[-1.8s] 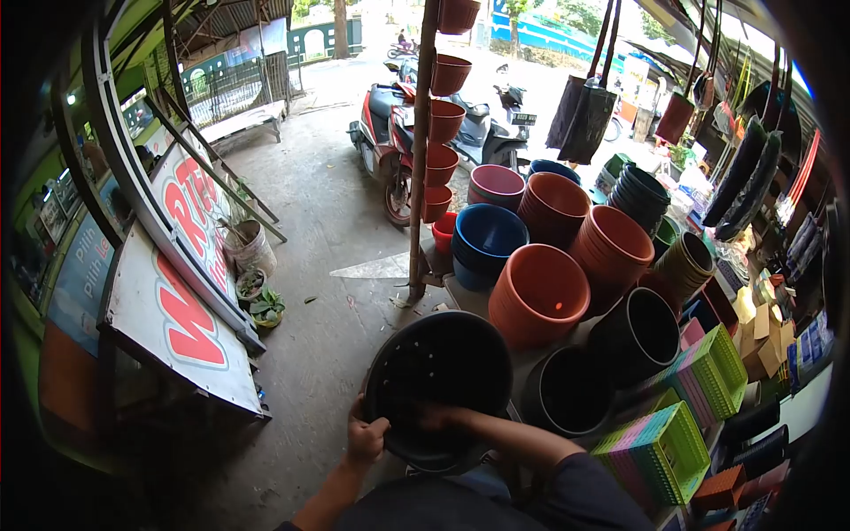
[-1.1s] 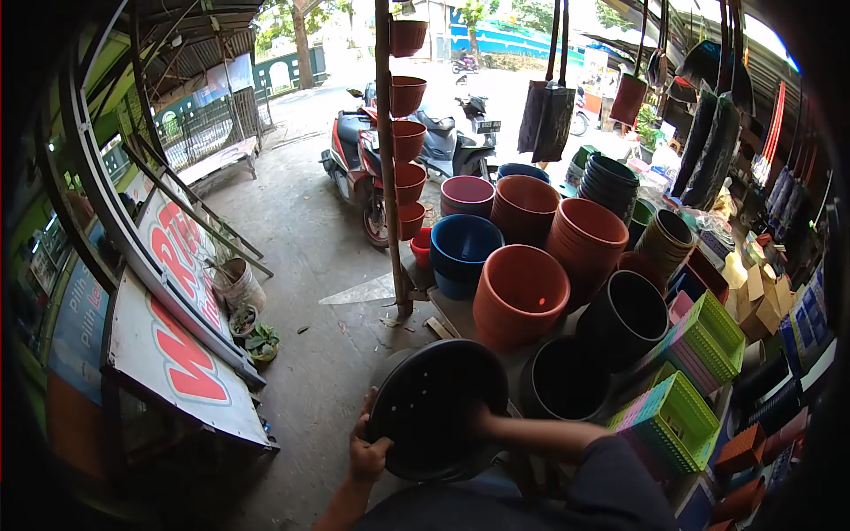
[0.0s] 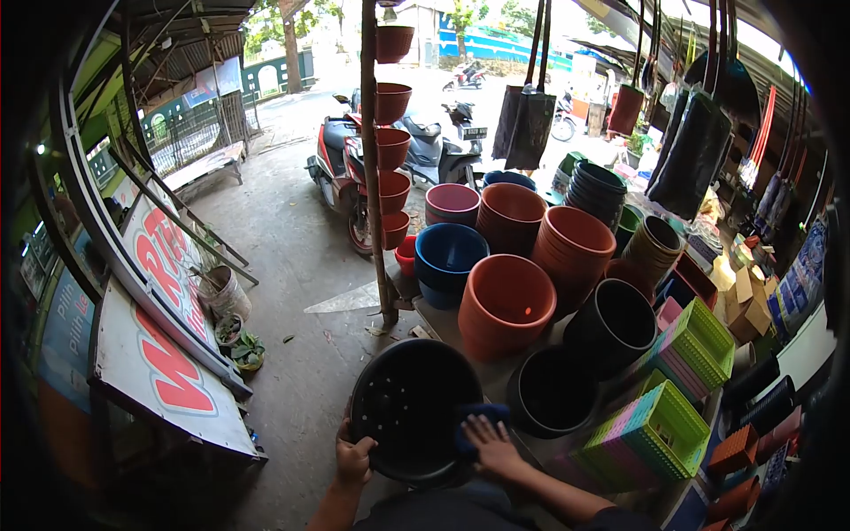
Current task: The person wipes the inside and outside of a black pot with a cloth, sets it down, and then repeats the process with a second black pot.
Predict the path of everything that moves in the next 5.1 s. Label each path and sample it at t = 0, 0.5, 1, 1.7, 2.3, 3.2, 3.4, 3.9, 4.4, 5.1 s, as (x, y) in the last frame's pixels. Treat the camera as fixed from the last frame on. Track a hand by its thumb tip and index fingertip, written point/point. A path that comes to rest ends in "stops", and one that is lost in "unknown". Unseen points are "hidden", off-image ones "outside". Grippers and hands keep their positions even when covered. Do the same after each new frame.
black plastic pot: (416, 410) (438, 418) (406, 403) (433, 417) (441, 425) (422, 406) (436, 423) (423, 400) (445, 409) (531, 345)
blue cloth: (481, 427) (389, 401) (440, 445) (426, 403) (441, 373) (412, 409) (437, 371) (491, 398) (508, 356) (610, 342)
left hand: (373, 440)/(363, 412) (359, 410)/(387, 398) (363, 421)/(348, 396) (399, 409)/(401, 420) (399, 427)/(400, 426) (385, 408)/(398, 410) (404, 427)/(405, 421) (391, 403)/(403, 404) (432, 423)/(430, 412) (530, 373)/(526, 364)
right hand: (472, 465)/(465, 427) (379, 444)/(376, 398) (446, 463)/(428, 440) (441, 443)/(427, 397) (443, 394)/(440, 364) (409, 448)/(395, 406) (445, 399)/(427, 364) (468, 409)/(484, 392) (500, 380)/(502, 365) (609, 360)/(600, 350)

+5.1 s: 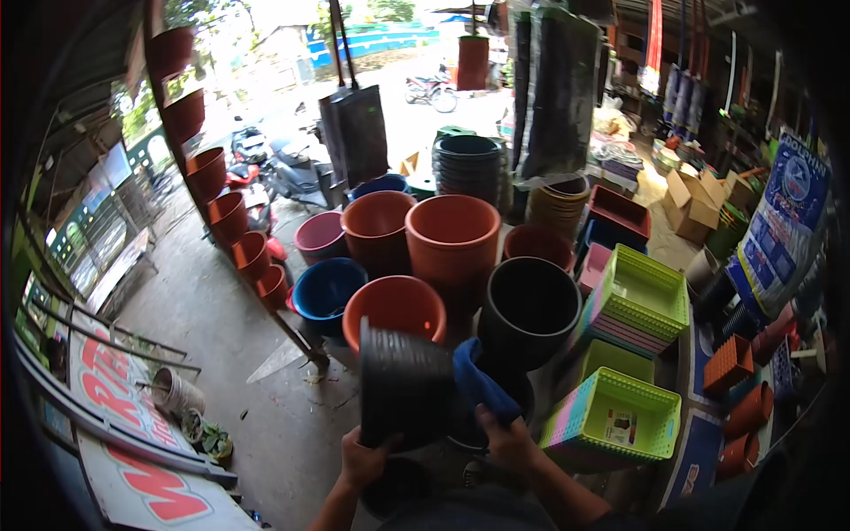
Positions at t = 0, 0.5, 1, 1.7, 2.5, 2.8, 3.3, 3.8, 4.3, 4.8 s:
black plastic pot: (409, 390) (508, 285) (532, 294) (530, 300) (530, 309) stops
blue cloth: (481, 382) (557, 309) (562, 318) (548, 328) (419, 456) (412, 484) (426, 484) (428, 481) (428, 487) (450, 481)
left hand: (398, 437)/(392, 427) (514, 336)/(514, 332) (527, 331)/(528, 322) (524, 346)/(524, 331) (375, 505)/(375, 497) (368, 521)/(364, 516) (378, 516)/(364, 512) (379, 514)/(366, 513) (353, 500)/(348, 499) (343, 504)/(332, 476)
right hand: (480, 409)/(475, 392) (545, 351)/(539, 309) (554, 342)/(549, 315) (545, 344)/(536, 328) (429, 467)/(418, 458) (423, 490)/(419, 478) (424, 475)/(426, 460) (421, 469)/(431, 464) (427, 470)/(436, 463) (455, 474)/(457, 470)

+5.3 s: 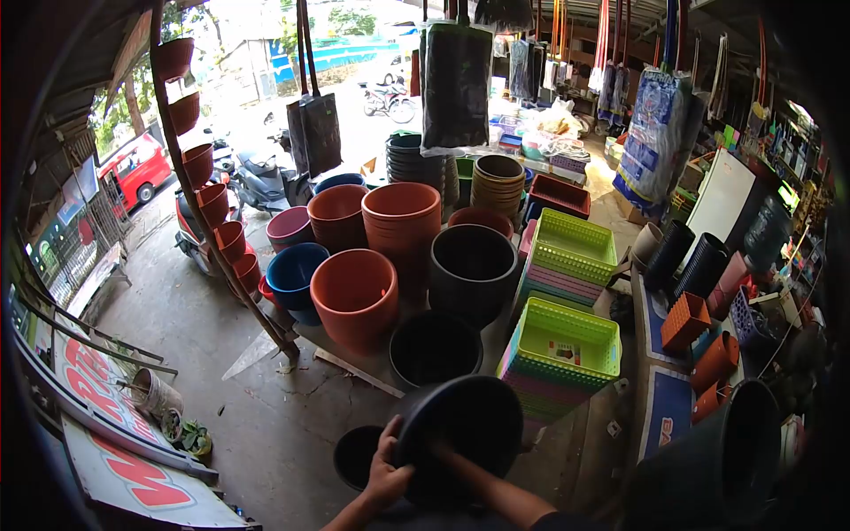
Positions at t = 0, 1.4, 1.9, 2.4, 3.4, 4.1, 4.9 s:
black plastic pot: (458, 438) (474, 422) (459, 418) (444, 440) (415, 440) (442, 443) (433, 445)
blue cloth: hidden hidden (428, 472) (503, 392) (456, 473) (424, 470) (415, 441)
left hand: (408, 467)/(398, 424) (424, 456)/(420, 424) (411, 446)/(401, 420) (399, 481)/(382, 431) (367, 472)/(356, 451) (418, 468)/(411, 459) (400, 463)/(404, 460)
right hand: (425, 438)/(429, 428) (426, 428)/(407, 432) (420, 478)/(407, 467) (490, 422)/(508, 382) (469, 477)/(452, 471) (440, 504)/(412, 483) (417, 483)/(399, 452)

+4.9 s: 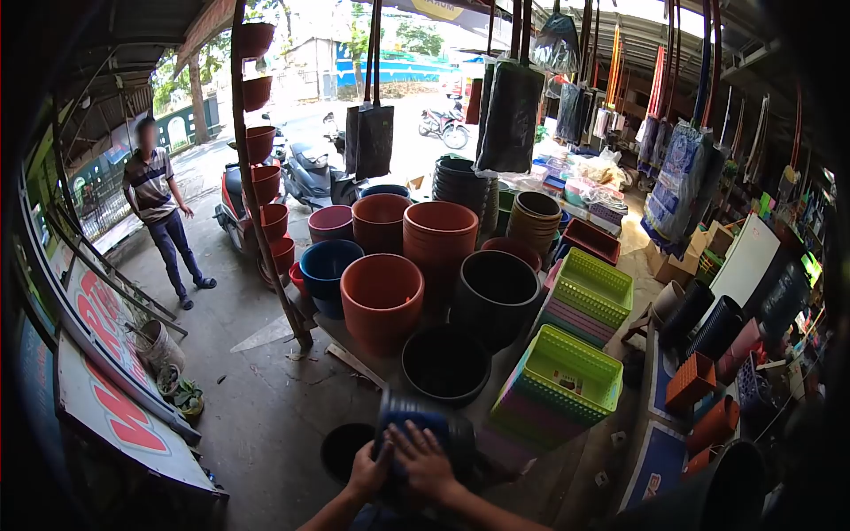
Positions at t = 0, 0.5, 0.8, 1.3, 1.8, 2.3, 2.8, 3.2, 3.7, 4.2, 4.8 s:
black plastic pot: (425, 438) (393, 412) (409, 448) (379, 434) (344, 391) (331, 376) (346, 358) (382, 309) (470, 224) (501, 267) (496, 263)
blue cloth: (409, 430) (464, 455) (467, 402) (367, 410) (422, 369) (351, 351) (410, 339) (448, 314) (488, 253) (512, 290) (492, 288)
left hand: (390, 446)/(394, 447) (323, 419)/(355, 416) (335, 440)/(353, 441) (347, 434)/(351, 433) (294, 404)/(311, 405) (305, 393)/(309, 385) (315, 369)/(319, 363) (362, 333)/(362, 326) (459, 274)/(463, 270) (485, 298)/(486, 294) (475, 297)/(480, 290)
right hand: (401, 472)/(391, 436) (445, 451)/(451, 431) (469, 397)/(450, 405) (364, 448)/(350, 407) (409, 381)/(415, 369) (342, 382)/(337, 345) (402, 348)/(403, 342) (440, 328)/(446, 322) (467, 281)/(474, 246) (497, 297)/(502, 286) (484, 295)/(485, 290)

